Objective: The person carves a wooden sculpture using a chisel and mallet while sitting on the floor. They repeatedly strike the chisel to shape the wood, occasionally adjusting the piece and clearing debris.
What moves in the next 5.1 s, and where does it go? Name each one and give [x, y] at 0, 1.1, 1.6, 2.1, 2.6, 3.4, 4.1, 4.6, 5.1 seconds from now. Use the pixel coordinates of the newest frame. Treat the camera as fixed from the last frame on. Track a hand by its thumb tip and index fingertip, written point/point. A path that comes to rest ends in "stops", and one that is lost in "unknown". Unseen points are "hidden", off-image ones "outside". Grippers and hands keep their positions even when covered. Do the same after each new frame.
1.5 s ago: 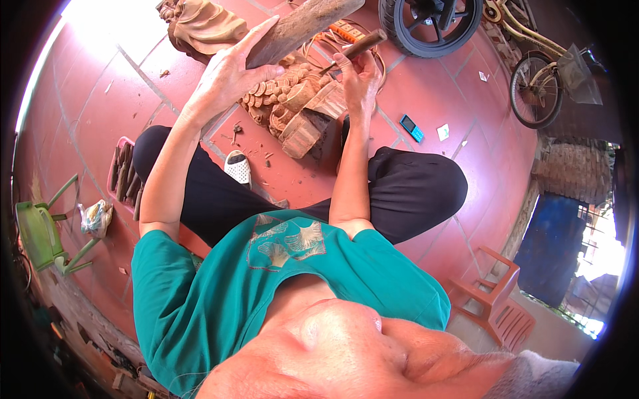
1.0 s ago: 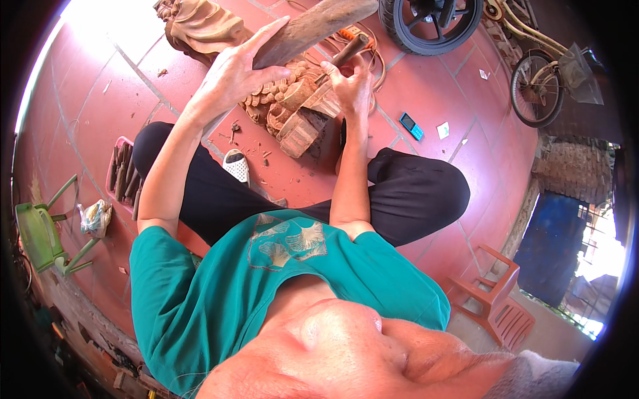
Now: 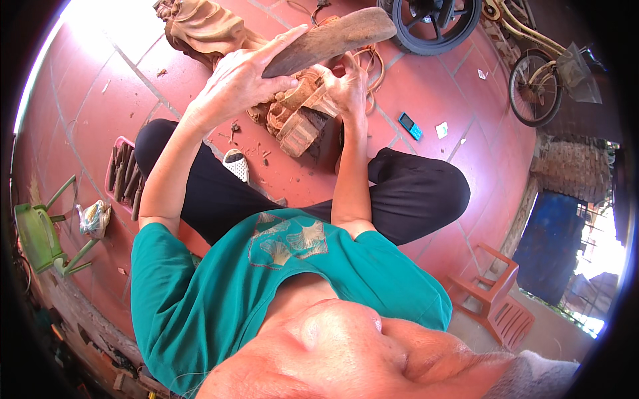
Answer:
long wooden mallet stick: [300, 54] [286, 43] [294, 49] [280, 43] [276, 39] [290, 48] [268, 35] stops
wood-handled chisel: [335, 68] [339, 53] [331, 64] [344, 56] [336, 52] [325, 62] [331, 49] [317, 51] [310, 56]
left hand: [297, 84]/[303, 28] [291, 75]/[291, 14] [290, 80]/[300, 20] [284, 72]/[283, 15] [284, 71]/[279, 14] [290, 79]/[293, 19] [279, 68]/[271, 9] [276, 67]/[269, 10] [285, 65]/[279, 3]
right hand: [317, 67]/[328, 60] [322, 62]/[333, 57] [313, 62]/[323, 55] [326, 62]/[335, 58] [320, 62]/[329, 57] [311, 63]/[319, 54] [313, 62]/[320, 53] [307, 62]/[313, 49] [303, 63]/[309, 49]

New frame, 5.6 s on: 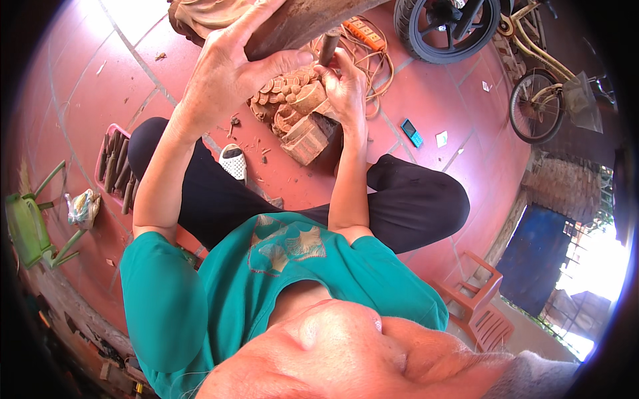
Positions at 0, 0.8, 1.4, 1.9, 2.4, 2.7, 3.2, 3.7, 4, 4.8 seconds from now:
long wooden mallet stick: [284, 28] [293, 33] [299, 43] [296, 42] [287, 33] [282, 31] [283, 33] [286, 34] [287, 35] [265, 29]
wood-handled chisel: [326, 54] [349, 53] [327, 60] [339, 55] [344, 54] [355, 57] [341, 54] [329, 56] [318, 59] [309, 57]
left hand: [310, 59]/outside [302, 67]/[303, 2] [300, 75]/[306, 12] [298, 73]/[301, 11] [297, 68]/[295, 3] [291, 67]/[291, 2] [294, 65]/[294, 2] [293, 68]/[297, 5] [294, 69]/[296, 5] [289, 61]/outside
right hand: [319, 67]/[327, 52] [331, 60]/[337, 53] [310, 64]/[324, 53] [325, 61]/[335, 52] [327, 61]/[335, 55] [339, 58]/[346, 52] [326, 65]/[331, 51] [319, 68]/[322, 54] [309, 70]/[313, 53] [303, 70]/[308, 51]

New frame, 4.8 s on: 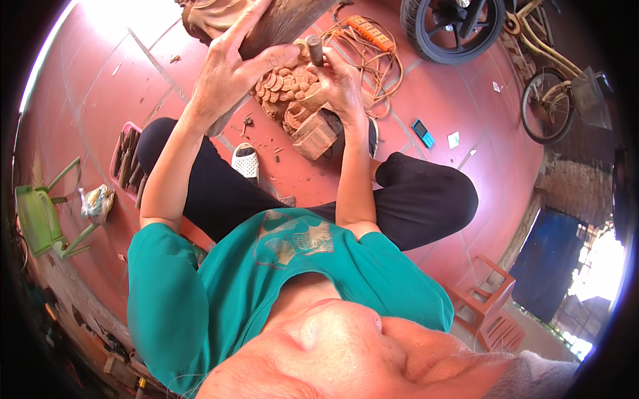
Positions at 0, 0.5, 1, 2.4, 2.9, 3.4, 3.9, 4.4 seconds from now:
long wooden mallet stick: [272, 28] [275, 39] [276, 52] [287, 65] [286, 66] [287, 51] [313, 47] [308, 42]
wood-handled chisel: [316, 56] [390, 59] [391, 64] [391, 65] [382, 61] [354, 59] [349, 65] [348, 61]
carved wooden sculpture: [278, 82] [278, 82] [305, 70] [308, 80] [307, 82] [308, 87] stops
left hand: [294, 56]/outside [296, 50]/[289, 28] [298, 34]/[302, 46] [322, 49]/[315, 47] [326, 51]/[316, 43] [327, 52]/[315, 44] [320, 71]/[293, 49] [316, 63]/[288, 45]
right hand: [312, 69]/[316, 50] [377, 56]/[383, 51] [376, 57]/[388, 56] [375, 59]/[396, 54] [364, 61]/[379, 48] [342, 73]/[350, 54] [339, 73]/[343, 55] [339, 73]/[343, 55]

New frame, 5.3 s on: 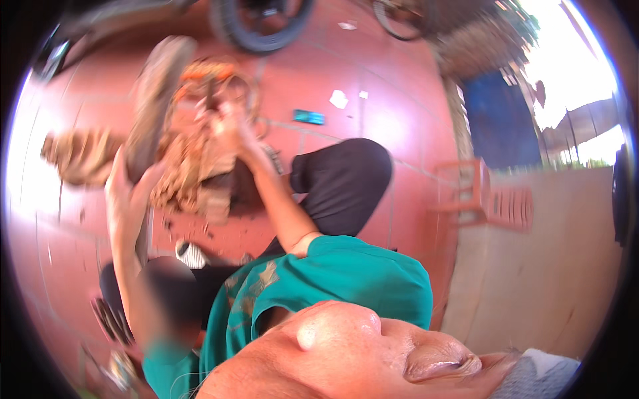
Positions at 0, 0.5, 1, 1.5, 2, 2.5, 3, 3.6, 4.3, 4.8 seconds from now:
long wooden mallet stick: [148, 130] [128, 119] [115, 124] [155, 144] [143, 168] [147, 170] [147, 179] [154, 188] [151, 195] [113, 178]
wood-handled chisel: [211, 100] [183, 112] [182, 112] [184, 105] [208, 95] [222, 93] [226, 99] [216, 103] [194, 124] [186, 126]
left hand: [157, 164]/[141, 147] [150, 145]/[125, 127] [140, 144]/[128, 132] [161, 143]/[161, 146] [138, 131]/[156, 137] [142, 131]/[158, 139] [134, 132]/[151, 138] [142, 133]/[161, 140] [151, 142]/[158, 149] [125, 154]/[111, 143]
right hand: [205, 115]/[203, 110] [189, 125]/[193, 114] [184, 129]/[187, 113] [186, 122]/[194, 110] [203, 109]/[208, 94] [213, 105]/[213, 102] [219, 103]/[218, 100] [207, 113]/[208, 104] [192, 143]/[189, 123] [188, 143]/[184, 126]

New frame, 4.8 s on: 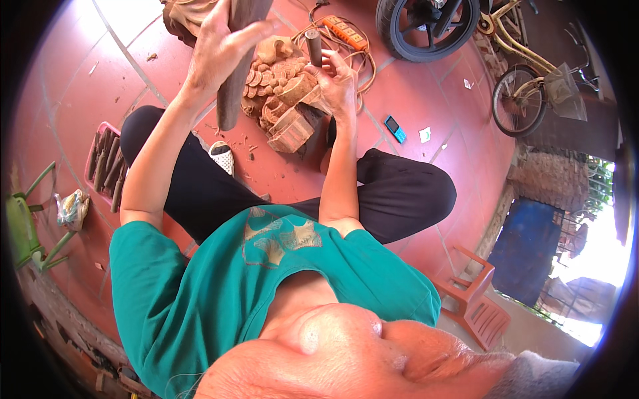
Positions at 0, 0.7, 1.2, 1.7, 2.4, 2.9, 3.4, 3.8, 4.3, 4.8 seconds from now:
long wooden mallet stick: [243, 35] [250, 58] [255, 58] [254, 64] [247, 79] [250, 78] [255, 77] [260, 76] [295, 53] [276, 26]
wood-handled chisel: [316, 54] [318, 54] [320, 48] [326, 54] [342, 50] [352, 56] [354, 60] [349, 58] [340, 60] [341, 57]
carved wooden sculpture: [266, 76] [266, 76] [266, 76] [266, 76] [276, 82] [279, 82] [281, 84] [284, 86] [288, 109] [288, 109]
left hand: [274, 25]/[263, 10] [278, 40]/[272, 43] [278, 37]/[280, 47] [282, 39]/[285, 48] [285, 37]/[288, 46] [288, 41]/[290, 49] unknown
right hand: [306, 67]/[314, 52] [307, 67]/[319, 53] [308, 63]/[321, 53] [315, 63]/[324, 53] [325, 59]/[332, 50] [339, 61]/[345, 51] [344, 63]/[349, 55] [338, 65]/[345, 55] [330, 66]/[337, 55] [329, 66]/[336, 58]

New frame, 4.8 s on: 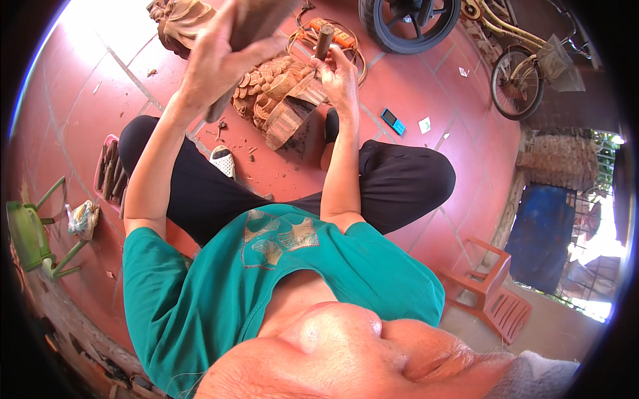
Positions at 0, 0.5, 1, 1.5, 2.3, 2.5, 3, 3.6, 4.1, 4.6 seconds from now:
long wooden mallet stick: [250, 25] [263, 49] [258, 31] [250, 35] [224, 38] [224, 37] [278, 51] [247, 35] [269, 44] [265, 46]
wood-handled chisel: [321, 50] [376, 57] [332, 50] [324, 52] [325, 53] [323, 54] [316, 60] [329, 54] [311, 57] [335, 54]
left hand: [275, 44]/[254, 20] [275, 72]/[255, 51] [283, 45]/[268, 11] [286, 40]/[266, 9] [256, 22]/outside [259, 25]/outside [280, 81]/[263, 42] [268, 51]/[246, 12] [282, 68]/[261, 29] [276, 73]/[257, 37]
right hand: [311, 60]/[317, 52] [369, 55]/[370, 52] [323, 54]/[327, 53] [316, 58]/[322, 52] [317, 60]/[324, 53] [315, 61]/[322, 53] [312, 64]/[316, 52] [320, 59]/[326, 54] [303, 67]/[310, 55] [325, 61]/[333, 55]

